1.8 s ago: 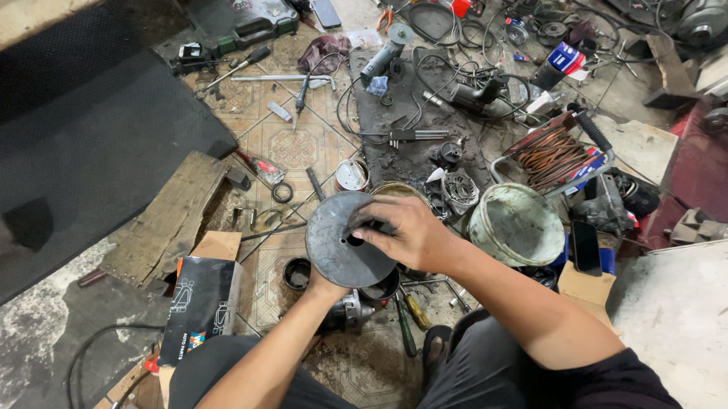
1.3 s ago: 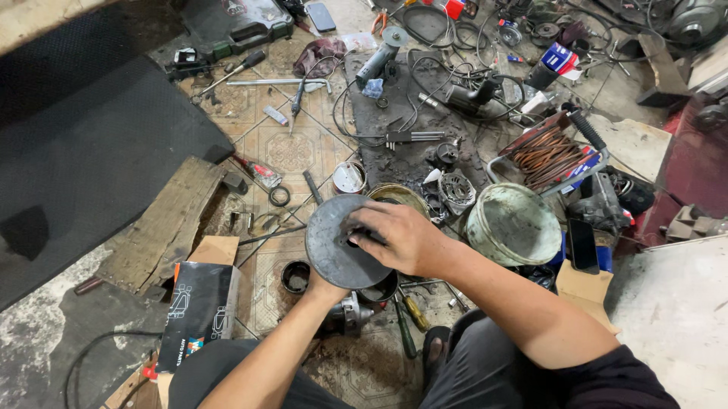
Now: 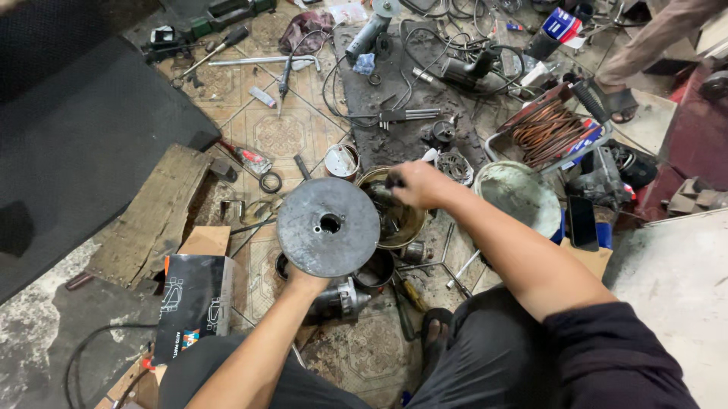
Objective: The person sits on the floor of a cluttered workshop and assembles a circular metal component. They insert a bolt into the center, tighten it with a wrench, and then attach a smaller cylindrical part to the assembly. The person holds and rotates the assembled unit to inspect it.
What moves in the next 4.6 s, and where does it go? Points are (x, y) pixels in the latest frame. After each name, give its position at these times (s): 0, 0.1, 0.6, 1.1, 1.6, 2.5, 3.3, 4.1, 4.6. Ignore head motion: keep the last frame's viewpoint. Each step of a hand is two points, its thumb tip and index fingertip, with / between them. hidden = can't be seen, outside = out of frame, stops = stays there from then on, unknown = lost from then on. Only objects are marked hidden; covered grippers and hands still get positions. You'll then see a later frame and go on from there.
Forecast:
left hand: (331, 232)/(326, 213) (334, 235)/(325, 213) (340, 243)/(328, 220) (344, 245)/(333, 222) (338, 244)/(327, 222) (348, 242)/(338, 216) (343, 238)/(334, 211) (345, 246)/(336, 221) (342, 238)/(333, 212)
right hand: (390, 190)/(386, 179) (388, 202)/(382, 193) (394, 217)/(390, 212) (384, 222)/(381, 217) (383, 211)/(383, 206) (344, 234)/(345, 215) (333, 246)/(327, 230) (313, 240)/(329, 225) (324, 246)/(322, 224)

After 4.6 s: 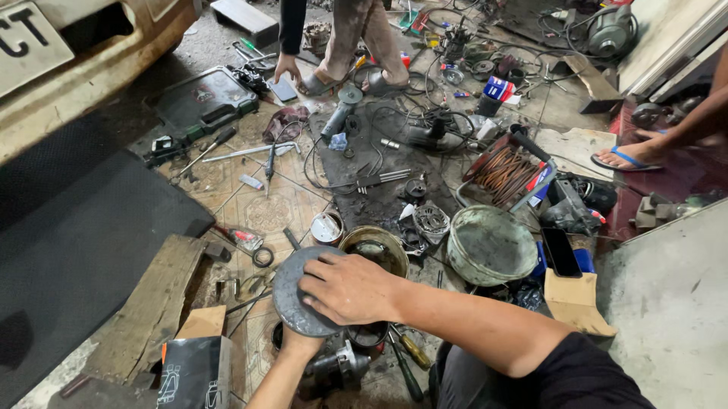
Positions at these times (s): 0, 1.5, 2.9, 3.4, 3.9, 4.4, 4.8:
right hand: (312, 306)/(307, 286) (320, 301)/(314, 274) (320, 284)/(325, 264) (323, 286)/(330, 267) (345, 327)/(318, 226) (327, 245)/(331, 254) (319, 239)/(317, 262)

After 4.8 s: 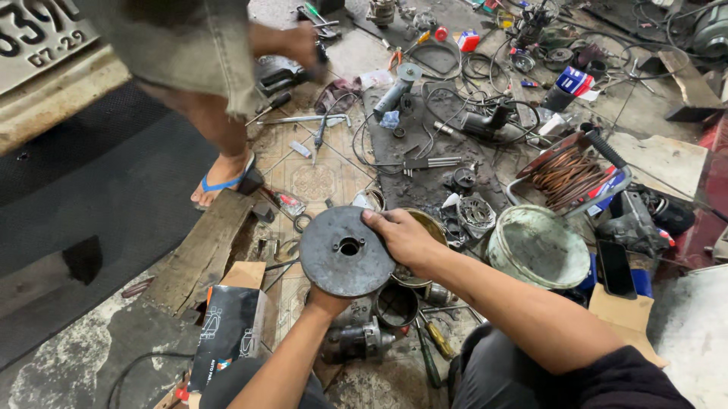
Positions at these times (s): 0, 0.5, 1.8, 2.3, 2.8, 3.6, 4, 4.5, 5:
round gray metal disc assembly: (347, 250) (364, 215) (358, 258) (366, 264) (365, 263) (354, 258) (362, 259) stops
small dark bolt: (362, 242) (380, 207) hidden hidden hidden hidden (374, 253) (370, 255) (370, 257)
left hand: (367, 274)/(362, 249) (378, 262)/(369, 244) (373, 280)/(359, 248) (372, 279)/(364, 250) (375, 276)/(365, 249) (373, 272)/(363, 247) (378, 275)/(371, 250) (375, 268)/(370, 247) (381, 273)/(375, 248)
right hand: (365, 214)/(359, 236) (382, 179)/(371, 199) (363, 245)/(361, 228) (371, 250)/(367, 230) (371, 250)/(367, 231) (370, 254)/(376, 225) (375, 261)/(379, 244) (366, 262)/(377, 244) (369, 263)/(379, 247)

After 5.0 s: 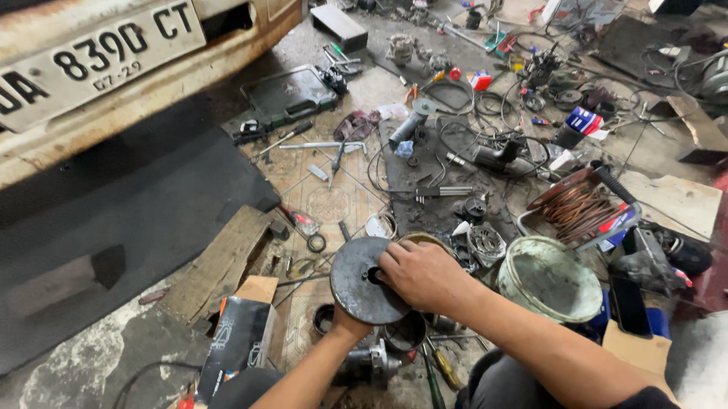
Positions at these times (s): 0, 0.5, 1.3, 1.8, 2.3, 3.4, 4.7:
right hand: (379, 280)/(390, 266) (381, 275)/(401, 267) (369, 286)/(376, 271) (364, 285)/(383, 267) (355, 273)/(365, 258) (359, 273)/(380, 263) (429, 178)/(443, 178)

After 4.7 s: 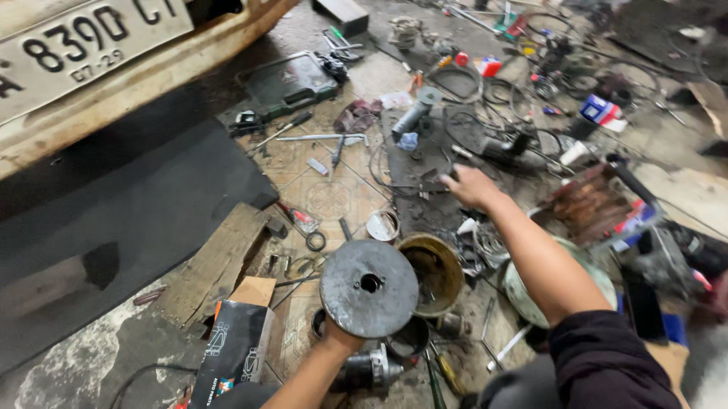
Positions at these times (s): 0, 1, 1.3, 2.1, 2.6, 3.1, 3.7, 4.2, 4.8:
hex key set in black holder: (437, 185) (441, 185) (450, 192) (461, 193) (440, 233) (432, 238) (414, 242) (401, 239) (360, 252)
right hand: (434, 175)/(449, 175) (432, 200)/(429, 174) (442, 198)/(440, 187) (451, 175)/(449, 175) (421, 252)/(444, 205) (419, 254)/(437, 210) (406, 250)/(413, 224) (399, 226)/(406, 213) (346, 257)/(351, 247)

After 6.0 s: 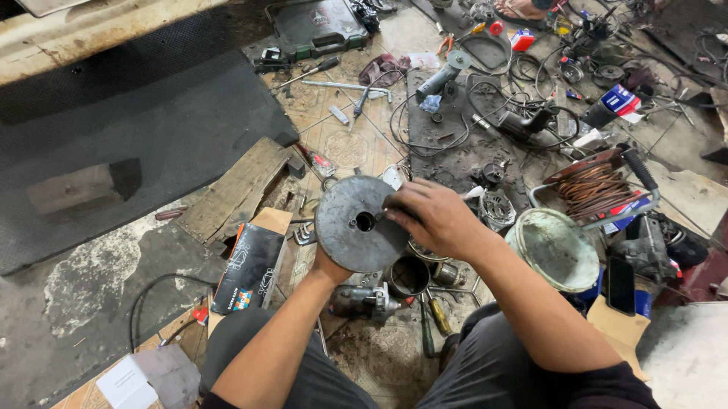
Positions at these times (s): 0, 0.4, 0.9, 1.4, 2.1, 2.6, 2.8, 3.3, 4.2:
round gray metal disc assembly: hidden (357, 217) (373, 230) (364, 213) (370, 219) (369, 219) (354, 210) (374, 227) (363, 223)
long silver hex key: hidden (385, 213) (368, 192) (341, 232) (346, 216) (404, 223) (392, 218) (412, 274) (346, 224)
right hand: (390, 220)/(390, 207) (384, 227)/(387, 197) (386, 221)/(376, 200) (383, 266)/(363, 238) (388, 252)/(383, 232) (417, 245)/(411, 217) (423, 248)/(399, 224) (386, 304)/(402, 284) (395, 230)/(370, 203)

